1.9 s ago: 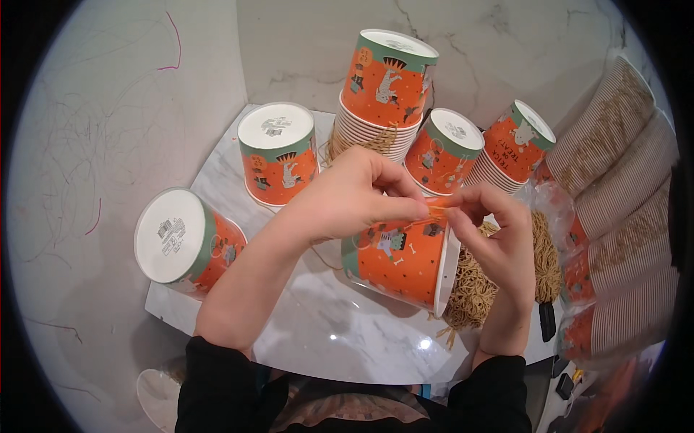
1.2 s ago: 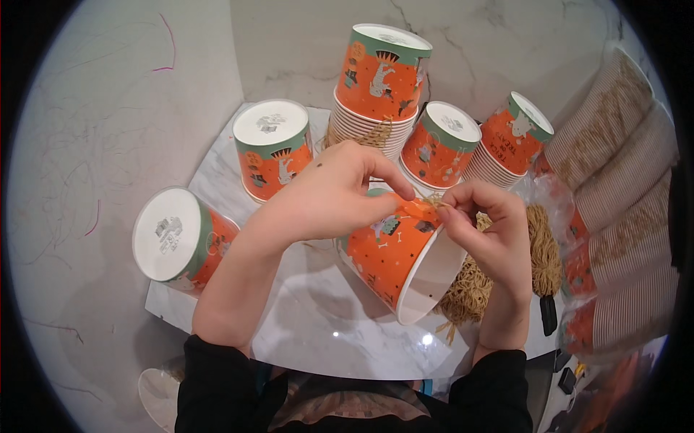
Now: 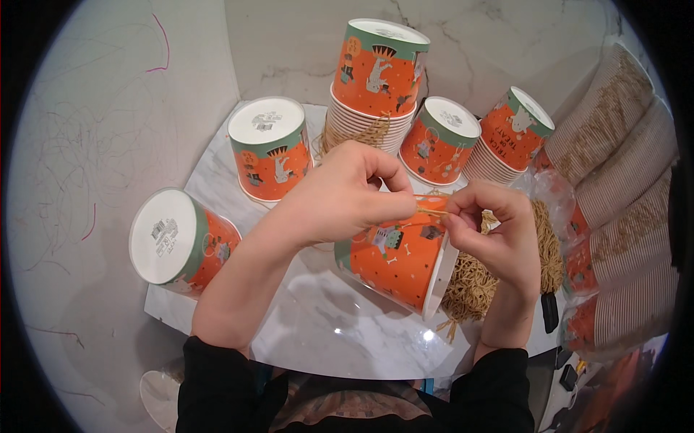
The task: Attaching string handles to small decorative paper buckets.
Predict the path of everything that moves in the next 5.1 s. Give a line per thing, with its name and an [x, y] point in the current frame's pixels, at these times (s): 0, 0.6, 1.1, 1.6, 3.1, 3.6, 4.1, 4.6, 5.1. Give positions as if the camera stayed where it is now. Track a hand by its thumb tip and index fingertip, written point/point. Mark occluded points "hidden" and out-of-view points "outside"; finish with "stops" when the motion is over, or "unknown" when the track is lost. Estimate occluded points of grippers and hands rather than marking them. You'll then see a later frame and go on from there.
orange and green paper bucket: [398, 253] [393, 255] [392, 253] [395, 256] [367, 254] [368, 248] [373, 249] [365, 250] [369, 255]
piece of tan twine: [430, 211] [422, 217] [417, 213] [417, 214] [413, 225] [406, 211] [400, 191] [411, 185] [393, 154]
left hand: [400, 209]/[400, 212] [406, 218]/[406, 221] [397, 208]/[398, 210] [397, 208]/[395, 210] [400, 224]/[392, 223] [383, 209]/[376, 205] [416, 200]/[407, 200] [399, 171]/[391, 175] [374, 136]/[367, 146]
right hand: [447, 222]/[453, 217] [431, 225]/[435, 215] [421, 226]/[428, 215] [427, 225]/[438, 224] [422, 236]/[433, 232] [430, 228]/[437, 223] [427, 217]/[432, 211] [431, 227]/[435, 224] [438, 229]/[439, 227]

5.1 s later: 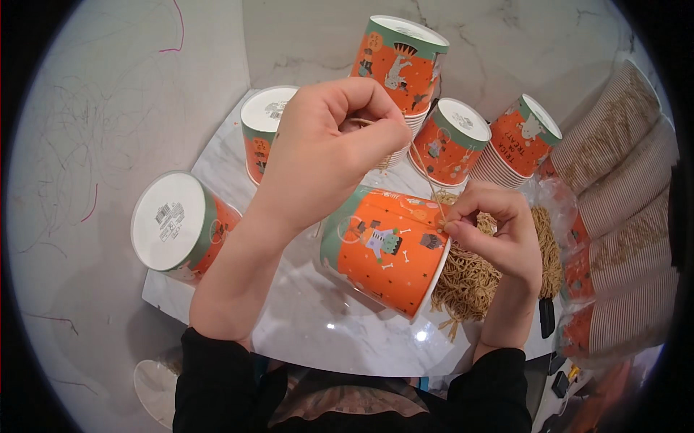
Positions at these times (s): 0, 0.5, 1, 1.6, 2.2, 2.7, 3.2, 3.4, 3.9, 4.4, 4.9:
orange and green paper bucket: [386, 249] [368, 252] [362, 254] [373, 254] [407, 268] [403, 216] [399, 269] [404, 256] [414, 238] stops
piece of tan twine: [414, 149] [447, 189] [421, 170] [434, 189] [492, 161] [545, 169] [503, 193] [513, 195] [452, 232] [455, 220] [450, 216]
left hand: [401, 130]/[393, 139] [440, 170]/[431, 173] [453, 186]/[439, 186] [430, 177]/[418, 179] [415, 182]/[430, 174] [400, 276]/[418, 257] [334, 292]/[342, 255] [339, 267]/[345, 237] [440, 254]/[464, 198] [434, 206]/[429, 215] [426, 209]/[418, 219]
right hand: [451, 227]/[452, 225] [428, 247]/[435, 231] [420, 241]/[426, 231] [430, 251]/[437, 239] [527, 158]/[520, 182] [589, 172]/[593, 172] [611, 185]/[610, 175] [627, 190]/[627, 197] [482, 241]/[478, 252] [441, 229]/[456, 187] [443, 229]/[449, 215]

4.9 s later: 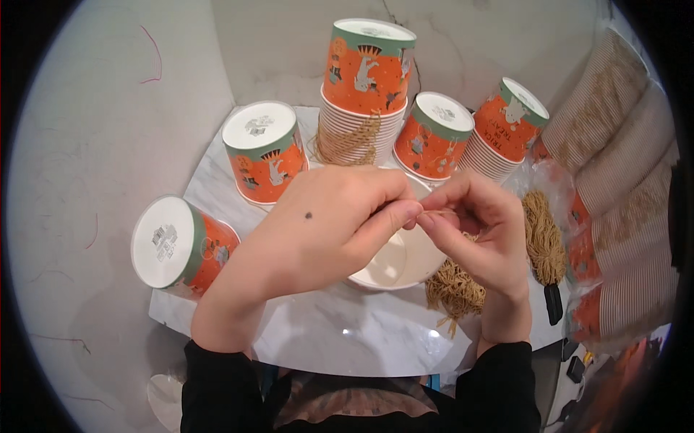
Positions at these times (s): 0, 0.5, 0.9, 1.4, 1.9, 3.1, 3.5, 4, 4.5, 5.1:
orange and green paper bucket: [395, 236] [395, 236] [385, 220] [419, 228] [401, 227] [382, 216] [380, 261] [425, 287] [410, 289] [410, 285]
piece of tan twine: [425, 212] [432, 206] [393, 194] [442, 207] [434, 200] [426, 198] [431, 201] [426, 213] [349, 291] [362, 280]
left hand: [399, 208]/[393, 218] [416, 204]/[406, 227] [404, 286]/[422, 256] [407, 237]/[431, 188] [403, 233]/[428, 192] [404, 198]/[393, 190] [415, 203]/[405, 192] [417, 207]/[400, 200] [388, 211]/[385, 191] [367, 204]/[391, 167]
right hand: [420, 226]/[425, 211] [435, 214]/[439, 207] [497, 191]/[503, 184] [456, 214]/[463, 203] [449, 209]/[452, 198] [448, 205]/[447, 195] [444, 207]/[439, 186] [428, 220]/[428, 209] [408, 219]/[408, 212] [407, 219]/[408, 212]

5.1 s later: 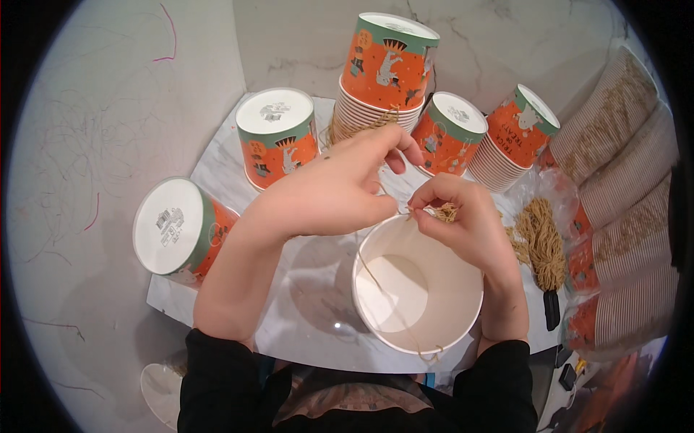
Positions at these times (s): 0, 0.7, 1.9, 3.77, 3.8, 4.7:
orange and green paper bucket: [418, 283] [419, 291] [417, 279] [411, 283] [411, 283] [420, 254]
piece of tan twine: [371, 275] [367, 284] [380, 272] [383, 274] [383, 274] [385, 251]
left hand: [384, 199]/[408, 164] [374, 215]/[369, 205] [399, 201]/[400, 191] [403, 205]/[405, 200] [401, 208]/[403, 203] [443, 168]/[447, 159]
right hand: [419, 217]/[420, 209] [425, 200]/[423, 197] [423, 200]/[423, 189] [416, 213]/[419, 206] [416, 214]/[418, 207] [464, 180]/[465, 172]

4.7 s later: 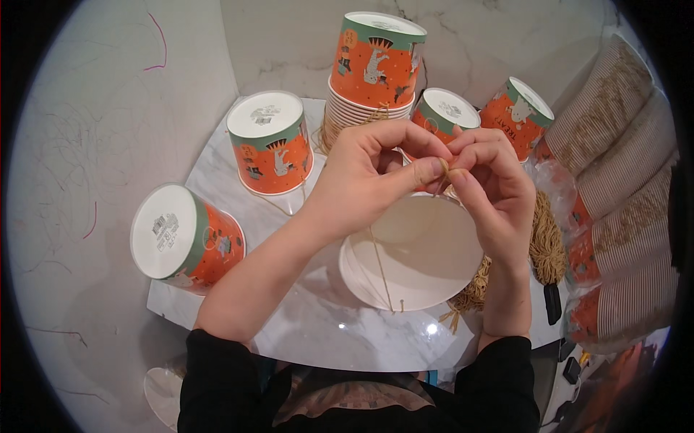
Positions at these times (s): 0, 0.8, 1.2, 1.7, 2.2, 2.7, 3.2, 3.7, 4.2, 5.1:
orange and green paper bucket: [411, 251] [407, 260] [411, 265] [402, 263] [404, 264] [401, 271] [383, 266] [368, 284] [370, 277] [371, 277]
piece of tan twine: [376, 249] [373, 254] [376, 261] [370, 259] [371, 253] [377, 251] [344, 253] [342, 262] [344, 258] [348, 254]
left hand: [432, 164]/[435, 154] [437, 167]/[435, 158] [435, 163]/[429, 154] [408, 177]/[413, 176] [420, 174]/[413, 176] [414, 168]/[405, 175] [391, 169]/[388, 170] [389, 177]/[383, 179] [390, 188]/[380, 187] [396, 178]/[384, 180]
right hand: [453, 175]/[454, 166] [451, 172]/[454, 162] [447, 178]/[445, 160] [436, 170]/[430, 164] [429, 180]/[431, 173] [414, 194]/[422, 188] [418, 205]/[426, 199] [411, 223]/[419, 218] [405, 203]/[410, 194] [410, 189]/[413, 181]

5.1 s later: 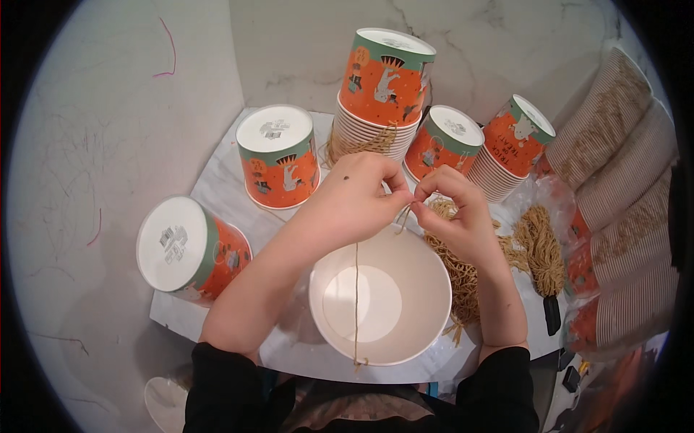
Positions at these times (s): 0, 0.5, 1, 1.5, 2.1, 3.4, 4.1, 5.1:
orange and green paper bucket: [380, 293] [380, 294] [414, 251] [424, 235] [422, 236] [444, 126] [471, 120] [252, 102]
piece of tan twine: [357, 271] [343, 266] [373, 232] [401, 227] [394, 228] [402, 165] hidden [271, 174]
left hand: [406, 197]/[393, 199] [380, 170]/[371, 176] [408, 149]/[408, 159] [413, 232]/[383, 204] [407, 235]/[392, 229] [380, 168]/[391, 167] [458, 235]/[464, 240] [261, 179]/[250, 184]
right hand: [418, 208]/[422, 200] [408, 223]/[407, 224] [453, 206]/[450, 208] [436, 227]/[439, 220] [428, 236]/[432, 229] [522, 153]/[483, 178] [492, 195]/[516, 132] [270, 139]/[287, 64]

